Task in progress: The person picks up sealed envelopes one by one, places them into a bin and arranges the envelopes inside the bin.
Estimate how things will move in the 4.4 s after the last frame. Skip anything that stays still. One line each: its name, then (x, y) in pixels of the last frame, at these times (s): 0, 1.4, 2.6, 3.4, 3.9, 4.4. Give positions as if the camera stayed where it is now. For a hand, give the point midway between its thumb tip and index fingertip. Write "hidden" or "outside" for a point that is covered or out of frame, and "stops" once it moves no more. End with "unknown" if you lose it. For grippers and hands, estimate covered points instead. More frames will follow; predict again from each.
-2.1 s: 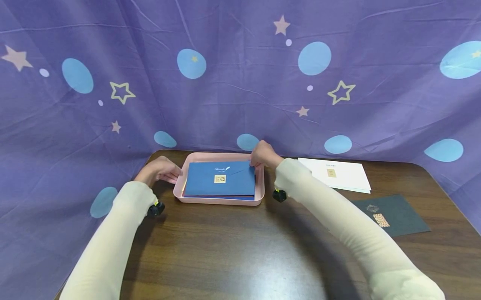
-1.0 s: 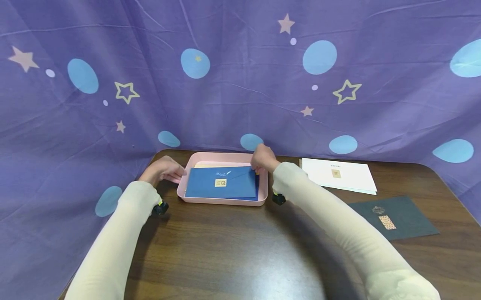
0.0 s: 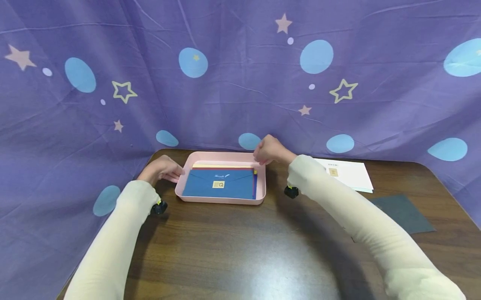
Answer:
dark green envelope: (400, 213) (400, 213) (383, 218) stops
right hand: (251, 159) (330, 193) (371, 209) stops

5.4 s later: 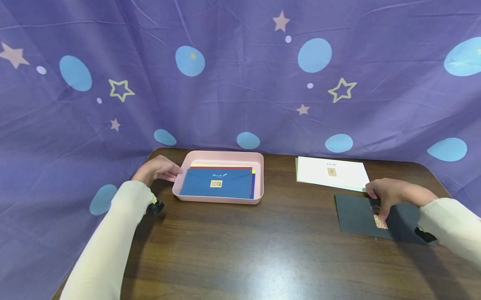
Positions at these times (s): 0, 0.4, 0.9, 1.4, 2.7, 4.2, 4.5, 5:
dark green envelope: (380, 218) (380, 219) (382, 219) (381, 218) (349, 203) (290, 179) (279, 176) (266, 178)
right hand: (372, 209) (372, 204) (375, 201) (372, 199) (347, 184) (291, 160) (281, 157) (268, 161)

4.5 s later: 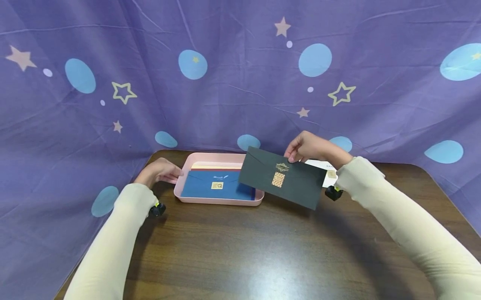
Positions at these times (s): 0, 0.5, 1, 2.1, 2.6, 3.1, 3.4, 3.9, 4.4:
dark green envelope: (280, 178) (267, 180) (260, 182) (259, 184) (246, 177) (235, 175) (231, 174) (226, 177) (224, 179)
right hand: (282, 159) (269, 162) (259, 165) (263, 167) (250, 160) (237, 158) (234, 158) (229, 160) (227, 162)

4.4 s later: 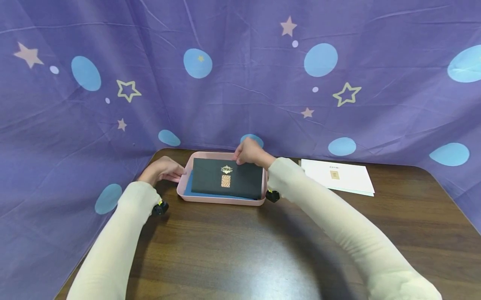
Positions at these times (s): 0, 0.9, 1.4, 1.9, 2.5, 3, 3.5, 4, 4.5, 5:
right hand: (230, 162) (232, 165) (232, 170) (232, 171) (232, 170) (232, 167) (244, 161) (275, 149) (320, 147) (349, 159)

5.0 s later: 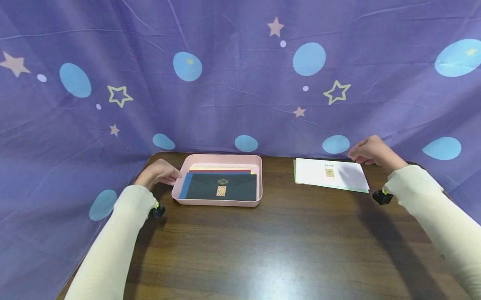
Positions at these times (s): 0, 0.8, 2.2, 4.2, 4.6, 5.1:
right hand: (342, 157) (353, 168) (351, 175) (361, 176) (368, 175) unknown

